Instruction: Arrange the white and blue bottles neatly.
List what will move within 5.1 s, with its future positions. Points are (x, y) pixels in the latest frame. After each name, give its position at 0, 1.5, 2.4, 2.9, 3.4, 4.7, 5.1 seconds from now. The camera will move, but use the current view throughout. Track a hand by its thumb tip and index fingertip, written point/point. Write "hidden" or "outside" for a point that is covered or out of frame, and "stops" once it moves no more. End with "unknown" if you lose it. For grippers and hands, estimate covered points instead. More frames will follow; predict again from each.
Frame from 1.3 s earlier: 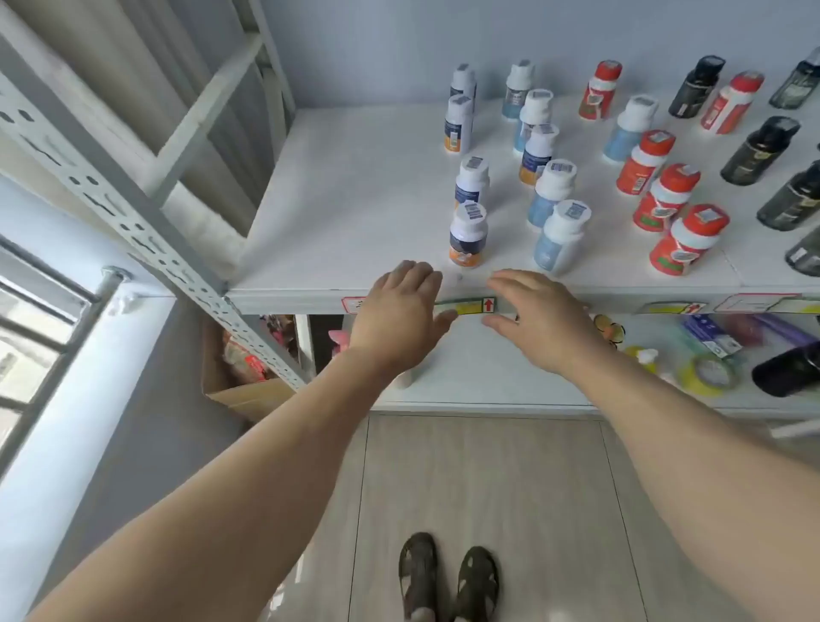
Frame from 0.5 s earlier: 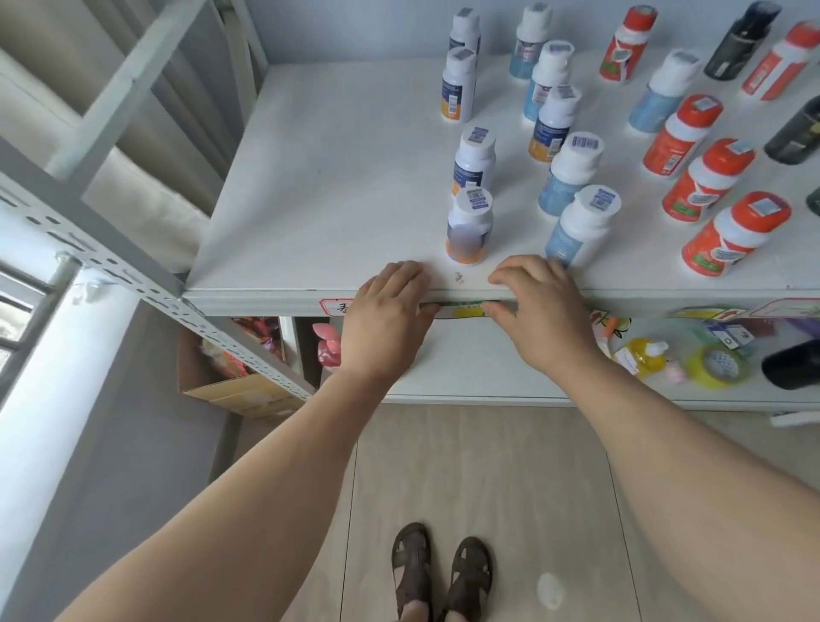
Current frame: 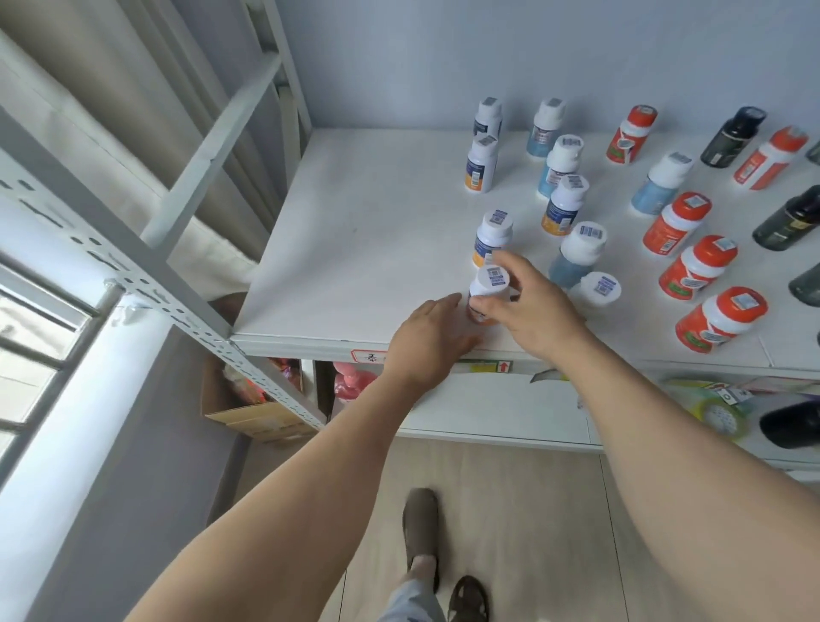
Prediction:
white bottle with navy and orange label: (480, 163) (480, 163) (480, 163) (480, 163) (480, 163) (482, 127) (482, 123)
left hand: (476, 335)/(460, 305) (455, 285)/(449, 257) (491, 244)/(493, 238) (479, 245)/(477, 231) (464, 248)/(457, 229) (483, 147)/(484, 146) (482, 147)/(484, 146)
right hand: (472, 299)/(482, 260) (480, 261)/(492, 242) (482, 197)/(485, 202) (477, 221)/(480, 212) (474, 247)/(478, 223) (476, 107)/(476, 117) (476, 105)/(476, 114)

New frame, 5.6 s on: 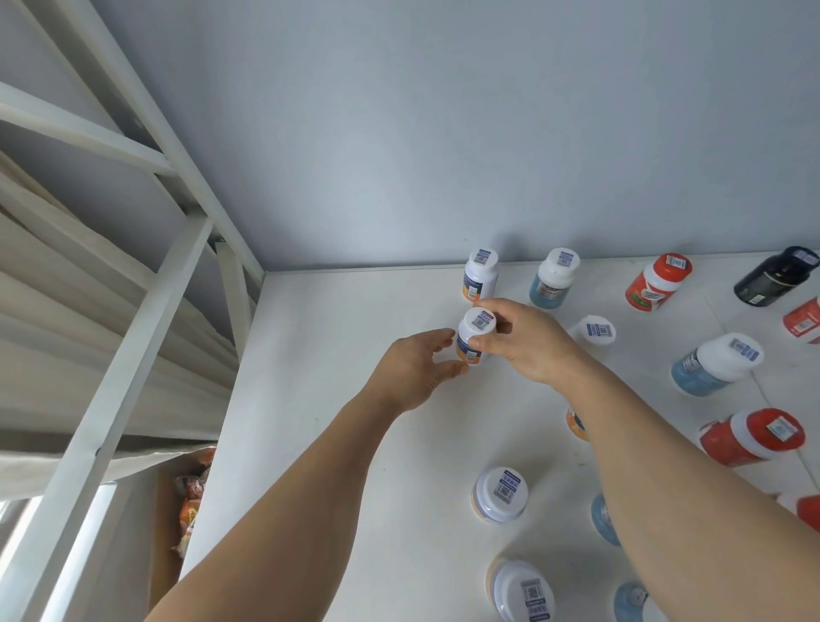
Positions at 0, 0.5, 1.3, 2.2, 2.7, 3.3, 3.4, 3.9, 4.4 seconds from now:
white bottle with navy and orange label: (479, 274) (479, 274) (469, 249) (463, 286) stops
left hand: (466, 364)/(451, 330) (450, 322)/(434, 301) (471, 272)/(468, 265) (444, 303)/(438, 286) (441, 297)/(431, 295) (503, 417)/(499, 391) (531, 462)/(525, 427) outside outside
right hand: (469, 343)/(471, 307) (479, 257)/(489, 225) (458, 223)/(469, 229) (460, 290)/(463, 272) (483, 264)/(473, 271) (570, 398)/(565, 399) (599, 442)/(588, 430) outside outside

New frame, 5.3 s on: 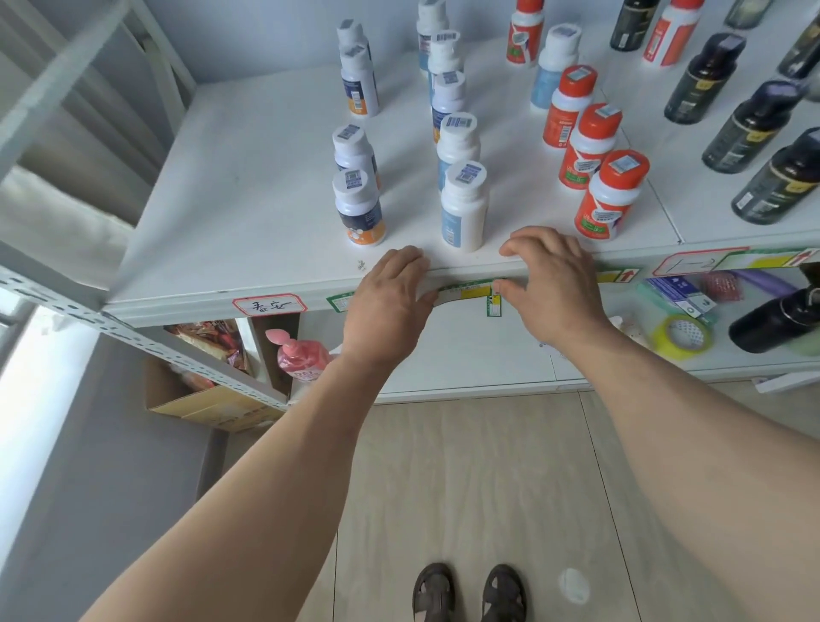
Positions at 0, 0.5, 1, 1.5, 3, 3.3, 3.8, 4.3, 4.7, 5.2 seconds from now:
white bottle with navy and orange label: (448, 99) (448, 99) (448, 99) (448, 99) (448, 99) (448, 99) (448, 99) (448, 99) (449, 98) (442, 79)
white bottle with light blue label: (464, 205) (463, 202) (461, 192) (466, 196) (471, 224) stops
white bottle with light blue label: (457, 144) (457, 144) (457, 144) (457, 144) (461, 104) (456, 109) (456, 138) (456, 151) stops
left hand: (428, 293)/(418, 264) (455, 259)/(428, 225) (457, 223)/(459, 208) (461, 226)/(460, 213) (458, 139)/(454, 130) (453, 136)/(457, 127) (430, 154)/(428, 122) (419, 114)/(419, 90) (426, 118)/(418, 96) (434, 108)/(443, 101)
right hand: (497, 285)/(504, 255) (441, 200)/(474, 164) (434, 151)/(461, 154) (442, 151)/(462, 156) (441, 50)/(464, 67) (433, 56)/(457, 69) (442, 129)/(452, 104) (456, 64)/(464, 48) (438, 91)/(440, 68) (426, 48)/(438, 48)

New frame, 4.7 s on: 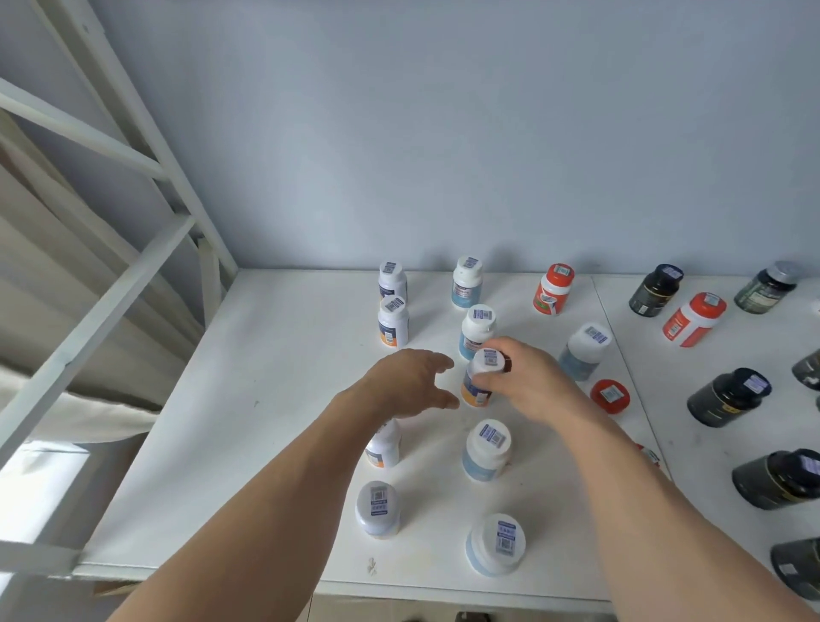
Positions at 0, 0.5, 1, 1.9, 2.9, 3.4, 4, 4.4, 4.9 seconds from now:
white bottle with navy and orange label: (482, 377) (478, 369) (482, 369) (475, 385) (476, 388) (476, 388) (476, 388) (470, 378) (455, 368)
left hand: (458, 399)/(450, 359) (468, 405)/(476, 388) (471, 403)/(475, 383) (451, 386)/(454, 352) (466, 352)/(459, 319) (464, 351)/(457, 320) (454, 376)/(453, 348) (452, 386)/(453, 362) (439, 392)/(449, 376)
right hand: (472, 378)/(475, 352) (466, 353)/(477, 347) (471, 352)/(479, 341) (467, 390)/(477, 354) (472, 323)/(478, 307) (470, 329)/(475, 309) (460, 389)/(471, 363) (462, 376)/(467, 358) (446, 345)/(454, 350)

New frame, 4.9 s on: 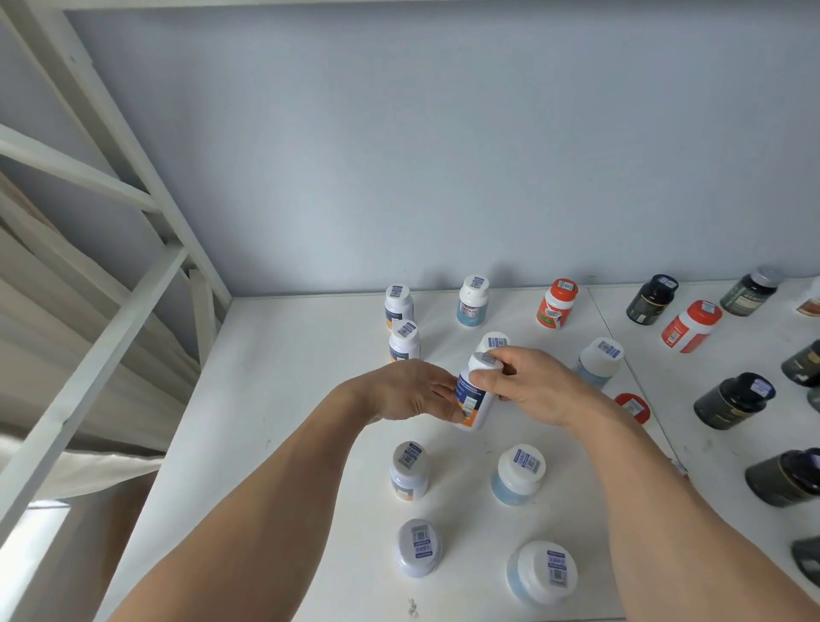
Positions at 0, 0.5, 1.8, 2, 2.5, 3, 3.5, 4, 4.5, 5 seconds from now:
white bottle with navy and orange label: (475, 391) (412, 395) stops
white bottle with light blue label: (473, 300) (473, 300) (473, 300) (473, 300) (473, 300) (473, 300) (473, 298) (488, 277) (485, 279) (471, 301)
left hand: (467, 420)/(473, 401) (381, 400)/(382, 377) (491, 368)/(481, 347) (493, 361)/(491, 351) (474, 352)/(466, 325) (467, 338)/(461, 309) (465, 315)/(455, 286) (486, 305)/(490, 287) (480, 304)/(482, 290) (452, 311)/(449, 298)
right hand: (471, 372)/(476, 375) (405, 400)/(409, 377) (495, 324)/(503, 322) (493, 311)/(504, 314) (481, 326)/(489, 316) (479, 329)/(491, 308) (466, 297)/(469, 282) (477, 257)/(490, 262) (474, 259)/(487, 266) (462, 301)/(467, 282)

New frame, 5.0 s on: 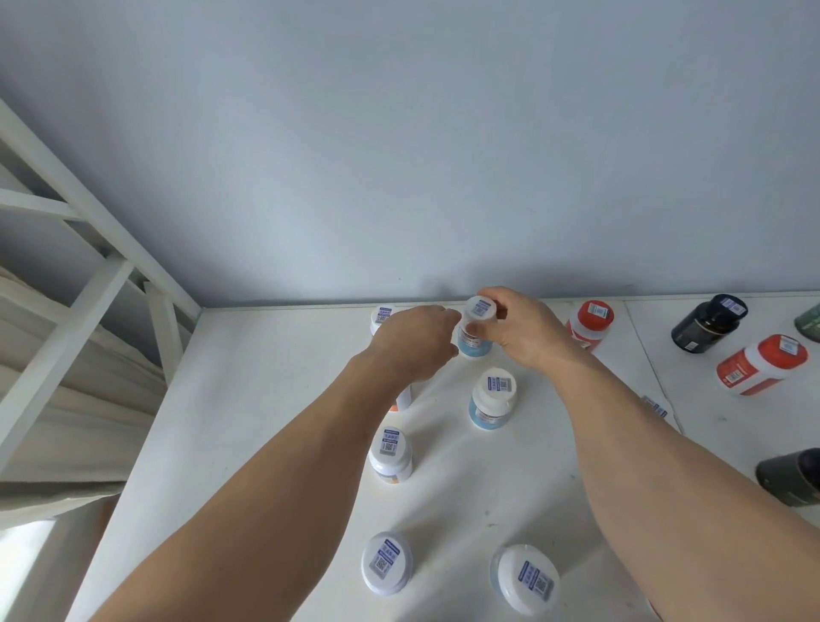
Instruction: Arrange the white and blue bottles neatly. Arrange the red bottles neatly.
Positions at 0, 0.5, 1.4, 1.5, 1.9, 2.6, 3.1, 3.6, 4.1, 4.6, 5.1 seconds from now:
left hand: (452, 340)/(449, 320) (493, 344)/(486, 334) outside outside outside outside outside outside outside outside outside/(649, 539)
right hand: (465, 327)/(472, 301) (524, 350)/(524, 334) outside outside outside outside outside outside outside outside outside/(687, 548)

